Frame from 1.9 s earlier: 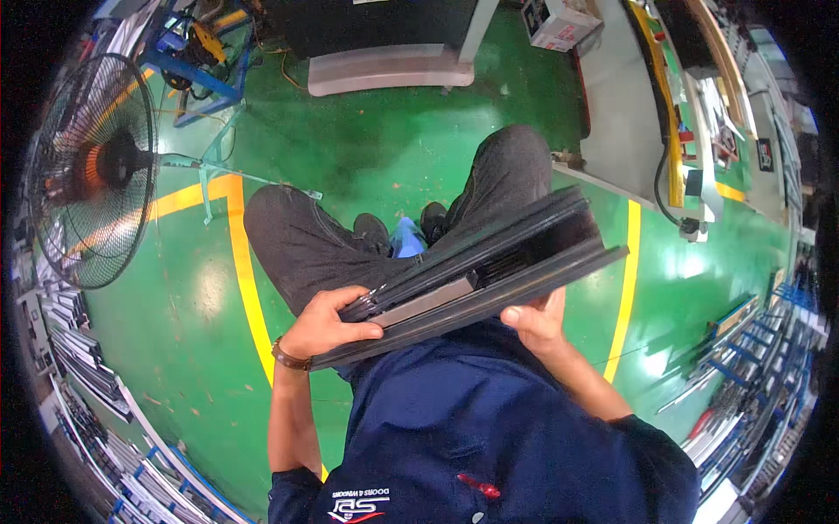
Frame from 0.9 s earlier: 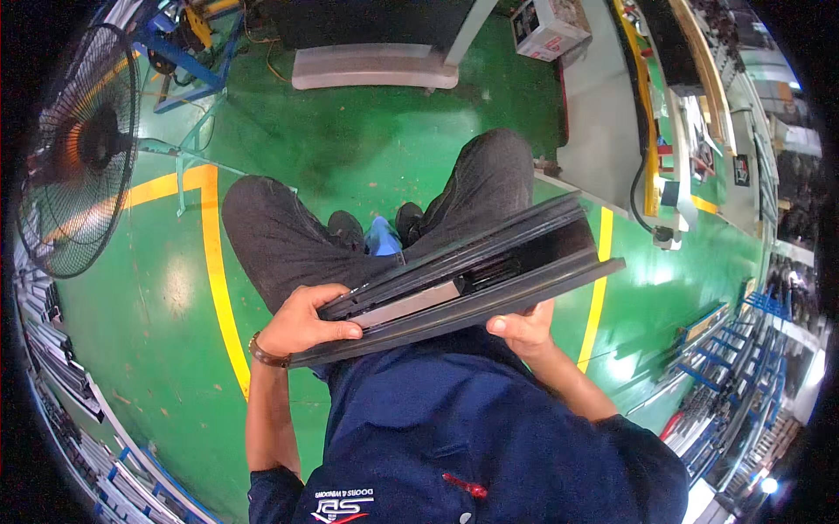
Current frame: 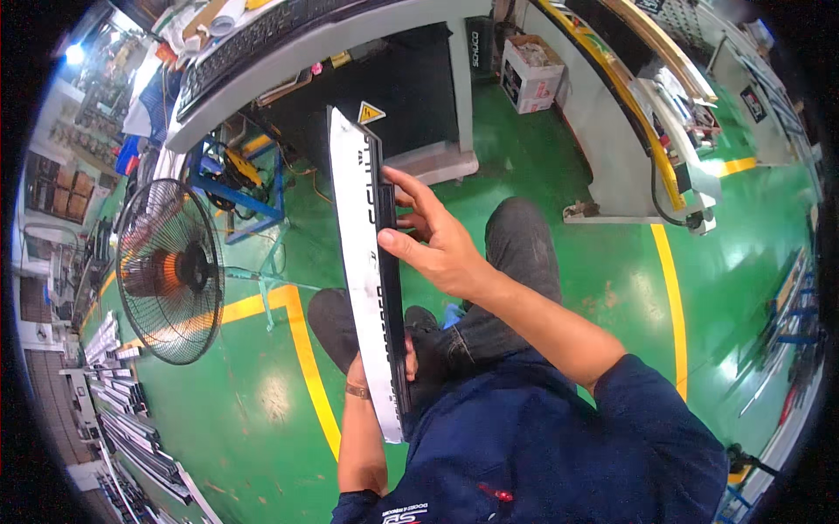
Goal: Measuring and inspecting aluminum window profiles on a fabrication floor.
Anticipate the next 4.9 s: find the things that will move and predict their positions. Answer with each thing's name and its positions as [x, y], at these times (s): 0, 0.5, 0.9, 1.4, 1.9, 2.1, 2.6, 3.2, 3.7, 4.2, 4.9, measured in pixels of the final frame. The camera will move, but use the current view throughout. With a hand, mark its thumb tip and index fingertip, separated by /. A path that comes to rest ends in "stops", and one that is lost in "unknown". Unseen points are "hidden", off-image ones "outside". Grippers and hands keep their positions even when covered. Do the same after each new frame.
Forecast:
wide dark aluminum profile with white film: [371, 269] [363, 278] [363, 278] [367, 279] [345, 297] [320, 299] [305, 301] [319, 293] [300, 323] [295, 322] [278, 278]
narrow black profile strip: [391, 272] [383, 282] [384, 282] [388, 280] [365, 298] [340, 295] [324, 289] [346, 282] [313, 314] [324, 317] [349, 283]
left hand: [370, 335]/[407, 347] [370, 335]/[400, 352] [377, 335]/[403, 348] [383, 327]/[406, 339] [354, 316]/[380, 320] [330, 312]/[362, 311] [331, 311]/[369, 309] [341, 303]/[370, 284] [318, 317]/[342, 288] [330, 323]/[362, 305] [271, 261]/[273, 226]
right hand: [380, 240]/[387, 173] [361, 248]/[366, 192] [360, 247]/[374, 188] [366, 234]/[380, 197] [334, 237]/[343, 226] [291, 234]/[303, 217] [286, 249]/[285, 238] [301, 231]/[303, 224] [253, 286]/[264, 266] [276, 290]/[284, 268] [392, 327]/[374, 258]

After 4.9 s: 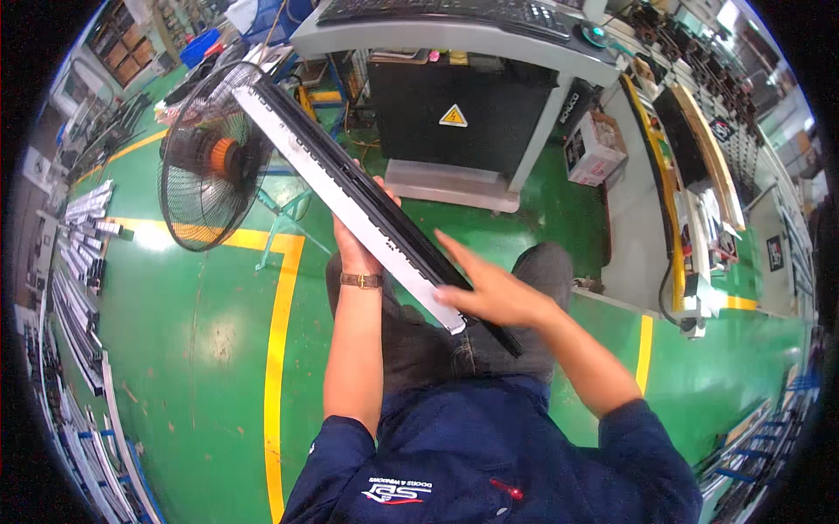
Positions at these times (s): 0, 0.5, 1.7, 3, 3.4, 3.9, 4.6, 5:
wide dark aluminum profile with white film: [347, 207] [395, 194] [487, 321] [459, 331] stops
narrow black profile strip: [413, 242] [490, 284] [608, 239] [383, 277] [383, 282] [354, 272] [372, 242] [388, 234]
silver metal lock bar: hidden hidden [478, 291] [458, 327] [459, 325] [461, 306] [427, 271] [427, 273]
left hand: [341, 191]/[357, 163] [381, 166]/[392, 144] [472, 291]/[464, 292] [354, 255]/[401, 245] [352, 253]/[393, 253] [320, 251]/[364, 253] [358, 257]/[398, 240] [393, 270]/[424, 237]
right hand: [437, 296]/[442, 232] [574, 386]/[579, 371] [578, 329]/[590, 331] [473, 342]/[462, 316] [472, 336]/[462, 311] [503, 344]/[500, 315] [469, 324]/[469, 302] [451, 324]/[458, 299]

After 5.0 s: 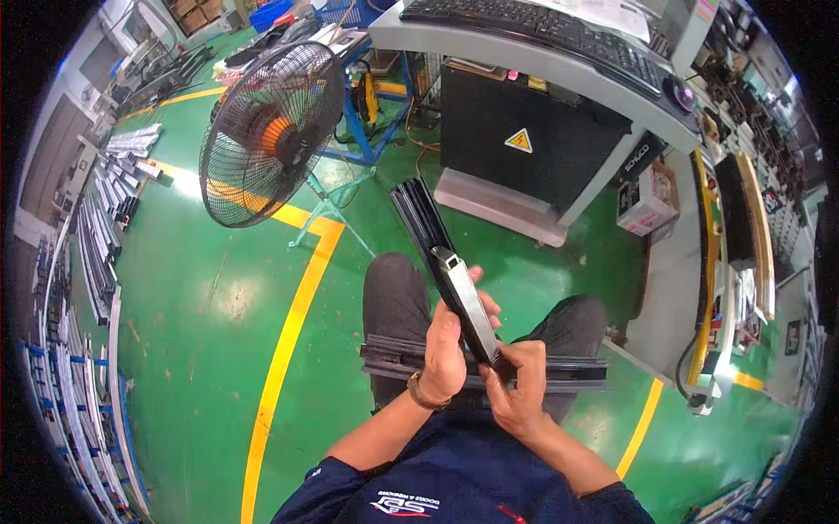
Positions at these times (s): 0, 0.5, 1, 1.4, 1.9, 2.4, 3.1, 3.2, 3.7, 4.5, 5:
narrow black profile strip: [443, 269] [461, 311] [445, 307] [448, 302] [453, 288] [462, 287] [495, 312] [486, 323] [486, 342] [469, 335] [488, 352]
silver metal lock bar: [472, 312] [475, 335] [465, 333] [465, 329] [465, 315] [469, 304] [511, 329] [502, 332] [495, 352] [484, 339] [500, 364]
left hand: [443, 310]/[478, 277] [499, 353]/[489, 320] [495, 353]/[488, 319] [497, 350]/[491, 317] [489, 344]/[489, 309] [498, 341]/[494, 312] [521, 339]/[513, 283] [518, 328]/[506, 295] [507, 339]/[501, 317] [504, 343]/[492, 314] [512, 358]/[508, 327]
right hand: [482, 367]/[497, 347] [475, 366]/[491, 351] [472, 367]/[491, 351] [470, 365]/[490, 347] [467, 357]/[490, 336] [474, 350]/[489, 335] [491, 338]/[503, 310] [492, 332]/[502, 305] [487, 340]/[497, 322] [505, 334]/[503, 307] [508, 307]/[489, 316]

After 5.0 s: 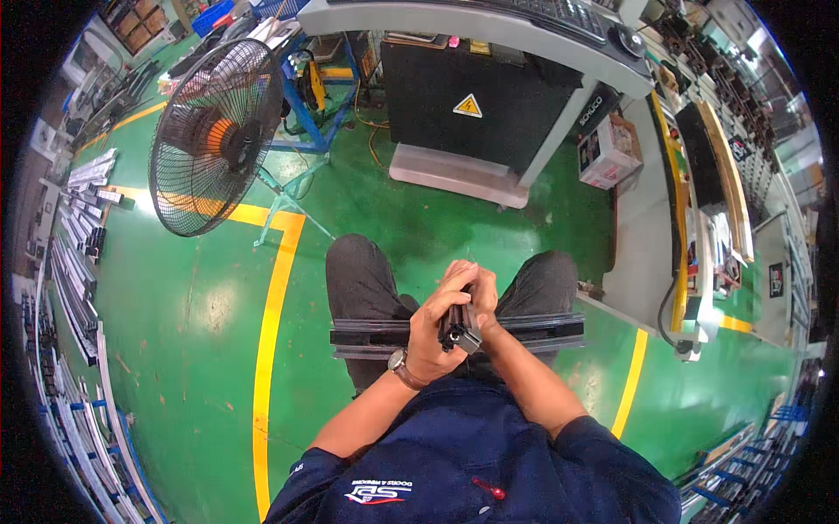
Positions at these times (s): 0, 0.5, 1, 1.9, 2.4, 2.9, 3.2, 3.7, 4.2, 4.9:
narrow black profile strip: [454, 321] [409, 264] [434, 259] [424, 289] [419, 304] [433, 302] [456, 287] [476, 273] [480, 273] [483, 280]
silver metal lock bar: [468, 331] [398, 272] [398, 267] [408, 284] [410, 299] [420, 298] [437, 288] [446, 277] [446, 273] [454, 280]
left hand: [477, 324]/[467, 292] [362, 258]/[351, 241] [322, 256]/[334, 242] [364, 238]/[398, 251] [383, 250]/[414, 262] [394, 257]/[421, 266] [386, 246]/[414, 257] [375, 245]/[402, 249] [376, 253]/[400, 256] [386, 263]/[402, 264]
right hand: [470, 272]/[452, 285] [511, 257]/[519, 239] [479, 265]/[467, 261] [418, 308]/[438, 270] [410, 312]/[426, 279] [418, 311]/[436, 279] [450, 306]/[470, 279] [493, 286]/[508, 264] [501, 276]/[509, 264] [517, 278]/[517, 272]

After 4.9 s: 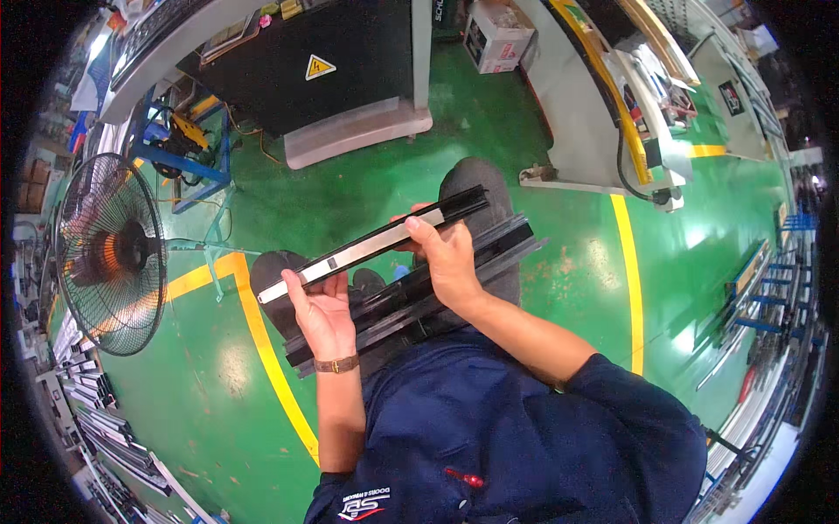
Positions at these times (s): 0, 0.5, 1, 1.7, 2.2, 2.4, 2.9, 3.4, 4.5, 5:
narrow black profile strip: [380, 238] [368, 268] [362, 259] [371, 267] [363, 281] [376, 300] [403, 309] [401, 312] [350, 282] [352, 281]
silver metal lock bar: [350, 255] [368, 260] [360, 268] [363, 260] [368, 262] [383, 276] [407, 271] [409, 274] [349, 268] [347, 269]
left hand: [282, 276]/[302, 264] [260, 312]/[305, 268] [257, 307]/[284, 294] [260, 303]/[284, 289] [357, 286]/[331, 280] [373, 286]/[357, 296] [405, 287]/[387, 300] [406, 292]/[388, 302] [242, 303]/[265, 310] [239, 303]/[261, 308]
right hand: [410, 220]/[412, 211] [457, 216]/[444, 217] [442, 218]/[430, 219] [443, 212]/[428, 220] [431, 208]/[419, 229] [422, 208]/[415, 229] [420, 213]/[413, 235] [425, 214]/[417, 234] [437, 211]/[412, 232] [439, 213]/[411, 232]

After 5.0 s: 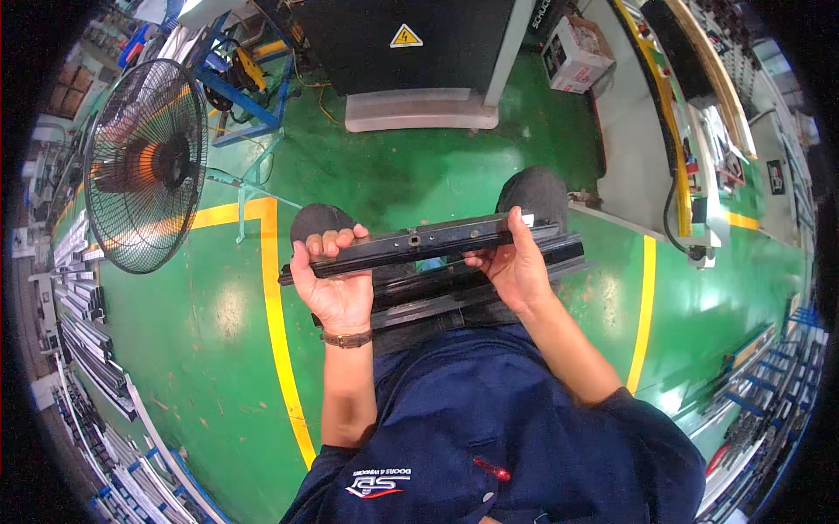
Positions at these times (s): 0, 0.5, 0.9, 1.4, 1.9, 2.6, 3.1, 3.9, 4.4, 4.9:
wide dark aluminum profile with white film: [446, 288] [446, 288] [446, 288] [446, 288] [446, 288] [446, 288] [446, 288] [466, 285] [429, 207] [419, 205]
narrow black profile strip: [417, 253] [423, 250] [419, 250] [421, 251] [448, 265] [467, 285] [475, 275] [544, 282] [540, 258] [462, 212]
silver metal lock bar: [416, 240] [415, 237] [414, 239] [417, 236] [450, 254] [463, 280] [462, 268] [544, 268] [538, 243] [455, 211]
left hand: [289, 245]/[312, 256] [279, 250]/[314, 250] [280, 249]/[307, 254] [285, 248]/[309, 253] [350, 282]/[400, 283] [451, 311]/[438, 280] [452, 301]/[441, 274] [452, 311]/[458, 252] [412, 208]/[434, 223] [407, 209]/[425, 210]
right hand: [515, 209]/[482, 220] [542, 206]/[482, 215] [550, 207]/[481, 217] [553, 206]/[484, 217] [573, 219]/[512, 229] [569, 235]/[507, 247] [512, 274]/[485, 250] [571, 242]/[554, 246] [568, 219]/[551, 216] [464, 182]/[463, 179]

